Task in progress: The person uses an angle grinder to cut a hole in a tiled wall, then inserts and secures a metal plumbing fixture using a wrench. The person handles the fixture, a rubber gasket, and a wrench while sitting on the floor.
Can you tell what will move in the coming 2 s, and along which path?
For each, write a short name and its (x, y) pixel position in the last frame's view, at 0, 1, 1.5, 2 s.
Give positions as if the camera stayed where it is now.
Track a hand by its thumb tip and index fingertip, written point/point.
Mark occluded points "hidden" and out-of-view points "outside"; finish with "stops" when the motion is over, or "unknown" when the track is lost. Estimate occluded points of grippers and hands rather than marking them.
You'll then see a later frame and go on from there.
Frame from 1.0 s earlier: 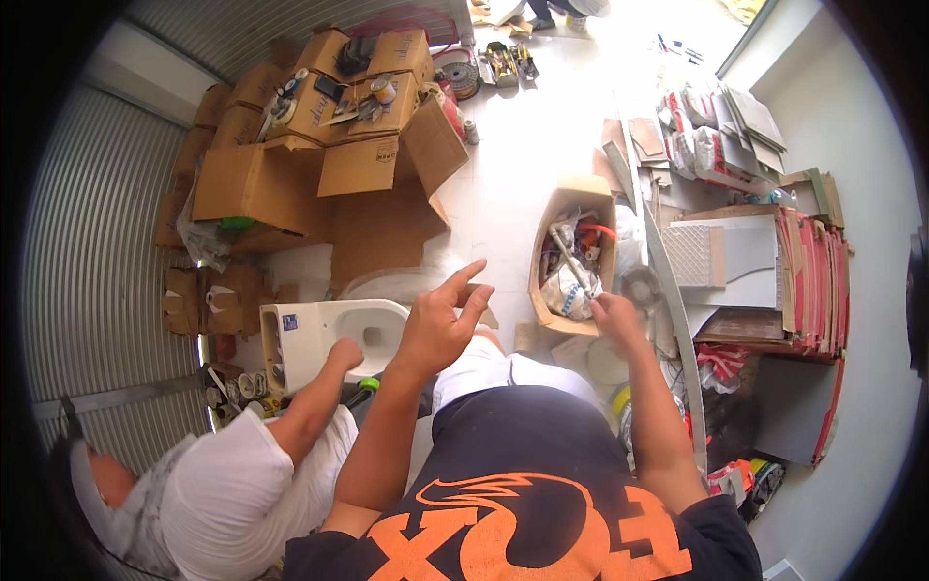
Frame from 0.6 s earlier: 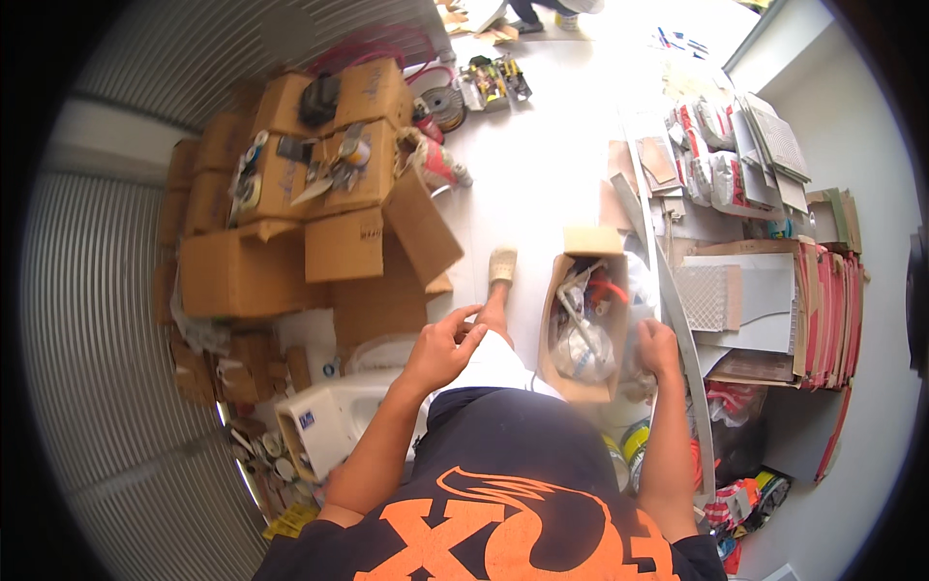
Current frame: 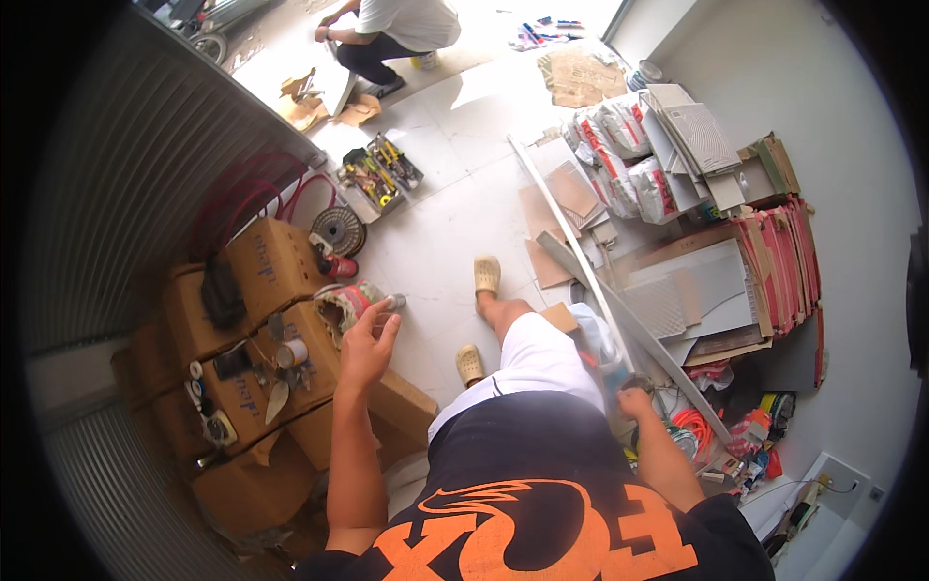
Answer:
clear plastic bag: (599, 356) (612, 123) (583, 15) outside
left hand: (396, 318)/(387, 303) outside outside outside
right hand: (617, 392)/(618, 401) (621, 154)/(617, 160) (616, 25)/(614, 29) outside

